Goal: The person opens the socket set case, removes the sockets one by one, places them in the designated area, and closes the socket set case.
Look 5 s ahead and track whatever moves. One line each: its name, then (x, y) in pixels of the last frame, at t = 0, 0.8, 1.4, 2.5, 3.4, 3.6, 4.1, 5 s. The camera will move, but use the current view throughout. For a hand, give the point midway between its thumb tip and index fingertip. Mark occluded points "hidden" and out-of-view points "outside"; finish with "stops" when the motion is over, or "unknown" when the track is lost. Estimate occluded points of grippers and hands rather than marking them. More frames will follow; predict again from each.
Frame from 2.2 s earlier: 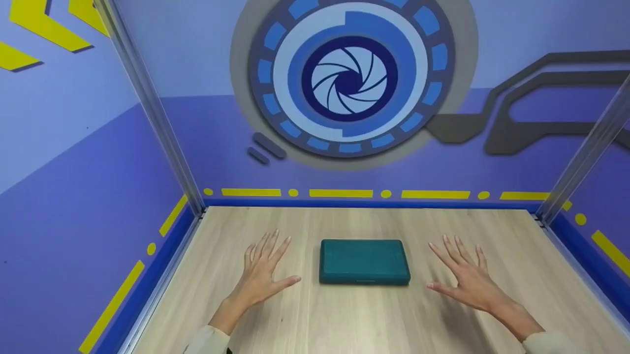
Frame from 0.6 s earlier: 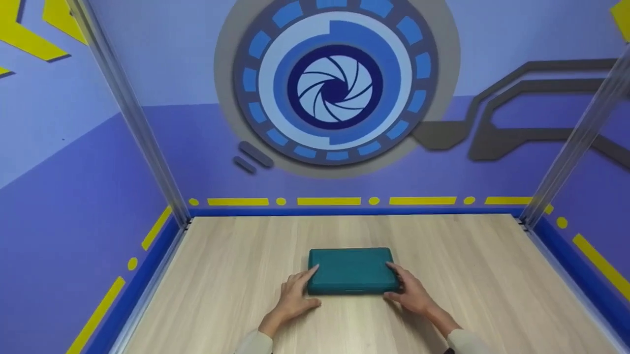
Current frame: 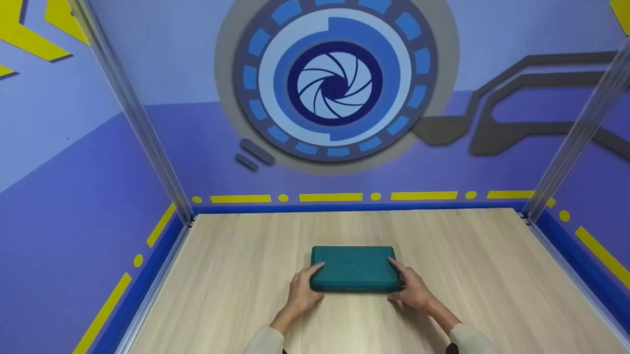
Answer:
right hand: (392, 281) (390, 275) (395, 276) (395, 272) (365, 277) stops

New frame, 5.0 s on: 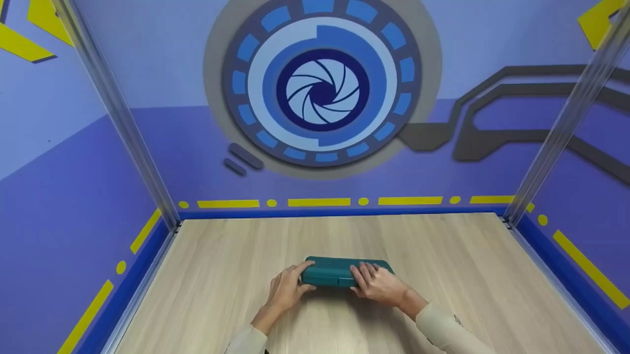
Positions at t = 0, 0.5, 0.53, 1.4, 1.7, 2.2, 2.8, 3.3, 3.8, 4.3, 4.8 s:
teal socket set case: (345, 272) (345, 273) (345, 273) (346, 272) (346, 274) (346, 279) (348, 282) stops
left hand: (319, 277) (318, 278) (318, 278) (319, 278) (317, 280) (315, 290) (313, 293) (313, 296) (312, 295) (313, 287) (310, 269)
right hand: (356, 279) (354, 279) (355, 279) (360, 277) (363, 276) (370, 284) (382, 286) (387, 291) (390, 288) (388, 281) (390, 265)

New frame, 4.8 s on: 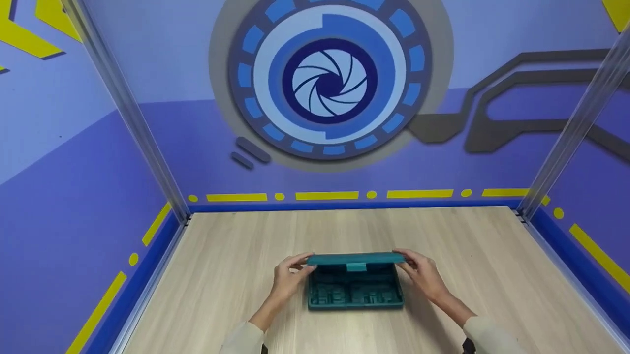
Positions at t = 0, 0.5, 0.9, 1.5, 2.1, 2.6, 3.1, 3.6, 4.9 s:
teal socket set case: (355, 280) (356, 271) (353, 267) (353, 262) (353, 264) stops
left hand: (317, 262) (320, 261) (318, 274) (319, 273) (321, 277) stops
right hand: (398, 259) (398, 241) (395, 237) (393, 236) (388, 256) (385, 262) (388, 271) (388, 271) (339, 258)

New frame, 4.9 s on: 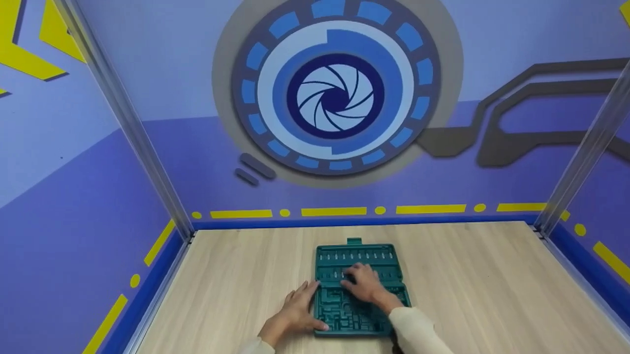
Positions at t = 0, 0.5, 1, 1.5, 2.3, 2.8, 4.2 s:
small metal bit socket: (343, 275) (343, 274) (342, 273) (346, 269) (406, 272) (431, 286) (431, 287)
right hand: (347, 279) (345, 276) (346, 274) (350, 267) (411, 269) (431, 288) (431, 291)

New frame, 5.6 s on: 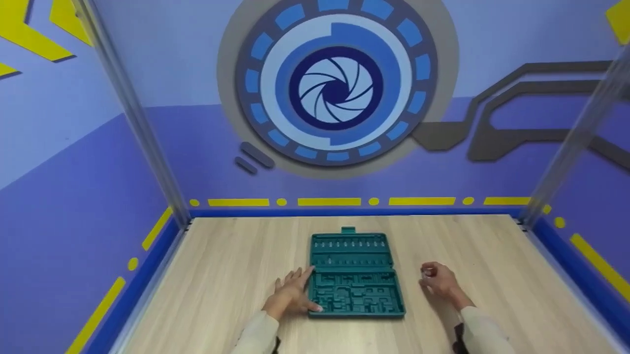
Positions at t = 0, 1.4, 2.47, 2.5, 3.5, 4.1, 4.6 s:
small metal bit socket: (330, 261) (330, 261) (330, 260) (330, 260) (344, 254) (413, 256) (433, 267)
right hand: (424, 277) (411, 265) (333, 262) (333, 261) (347, 255) (416, 259) (436, 270)

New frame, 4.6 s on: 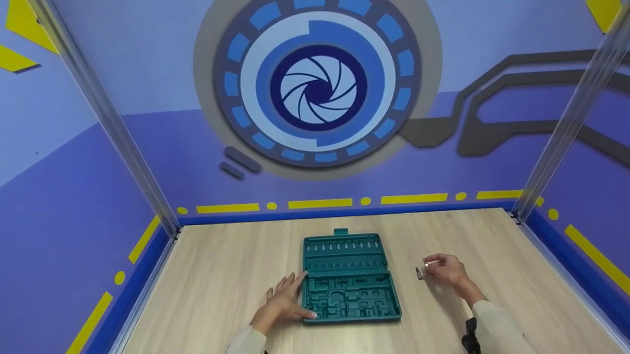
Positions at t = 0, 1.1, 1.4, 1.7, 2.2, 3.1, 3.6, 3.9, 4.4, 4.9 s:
right hand: (429, 268) (428, 276) (427, 276) (428, 278) (432, 278) (424, 269) (393, 258) (384, 251) (379, 246) (378, 244)

